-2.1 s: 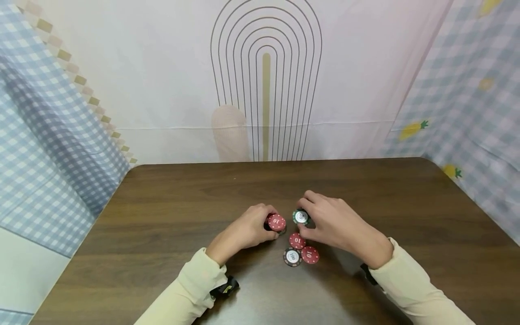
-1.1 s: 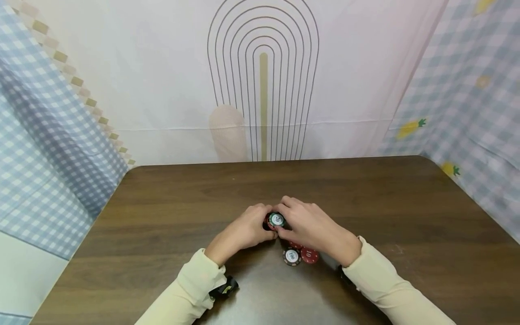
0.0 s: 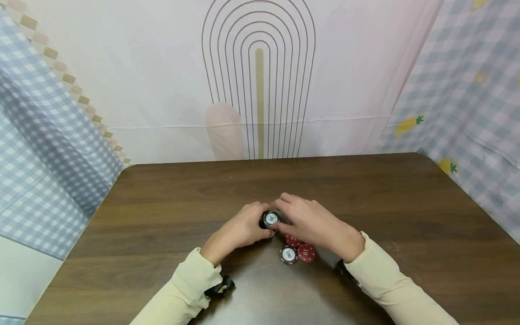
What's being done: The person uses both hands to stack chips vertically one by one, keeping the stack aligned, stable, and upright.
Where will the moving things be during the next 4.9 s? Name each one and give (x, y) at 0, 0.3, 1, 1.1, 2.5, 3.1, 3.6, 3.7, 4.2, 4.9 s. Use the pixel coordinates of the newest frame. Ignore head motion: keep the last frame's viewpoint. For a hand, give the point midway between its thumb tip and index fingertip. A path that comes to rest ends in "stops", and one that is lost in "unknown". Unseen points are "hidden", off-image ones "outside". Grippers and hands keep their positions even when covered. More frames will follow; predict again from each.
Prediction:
dark brown poker chip with white center: (288, 255) (288, 255) (288, 255) (288, 255) (285, 251) (276, 224) (274, 215) (274, 215) (273, 216) (271, 218)
right hand: (275, 218) (277, 217) (293, 240) (293, 244) (291, 250) (282, 225) (279, 219) (281, 220) (276, 221) (276, 224)

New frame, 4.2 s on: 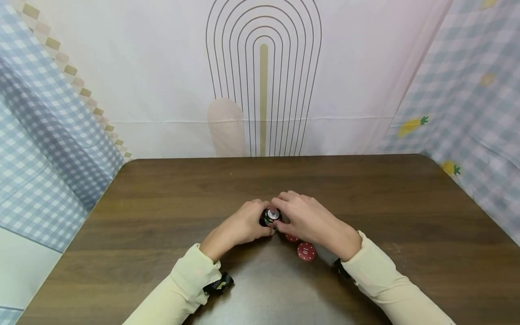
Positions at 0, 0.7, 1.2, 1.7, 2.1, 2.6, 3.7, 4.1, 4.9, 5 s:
red poker chip: (292, 237) (292, 237) (292, 237) (292, 237) (292, 237) (293, 234) (288, 219) (281, 213) (273, 214) (274, 214)
right hand: (277, 219) (277, 223) (280, 224) (290, 222) (296, 228) (295, 234) (293, 223) (285, 216) (276, 219) (276, 220)

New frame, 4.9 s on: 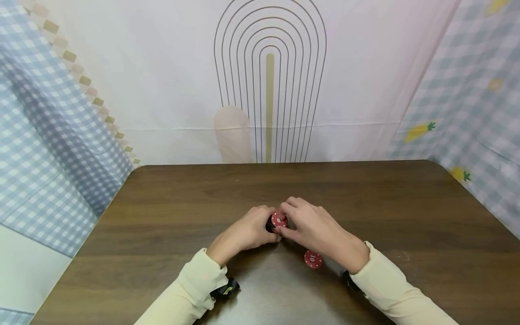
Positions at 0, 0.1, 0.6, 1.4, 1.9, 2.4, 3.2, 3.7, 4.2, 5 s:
red poker chip: (311, 211) (311, 211) (311, 211) (311, 211) (311, 211) (309, 213) (310, 217) (311, 218) (300, 210) (285, 213)
right hand: (282, 225) (282, 226) (284, 226) (291, 218) (311, 212) (310, 215) (317, 220) (318, 222) (308, 213) (287, 213)

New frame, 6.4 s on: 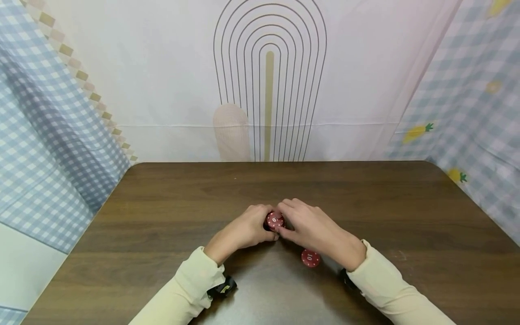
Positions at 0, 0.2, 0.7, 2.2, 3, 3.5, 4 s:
red poker chip: (310, 257) (310, 257) (310, 257) (305, 253) (301, 241) (290, 224) (281, 216)
right hand: (282, 225) (282, 225) (292, 227) (310, 255) (308, 243) (298, 228) (282, 218)

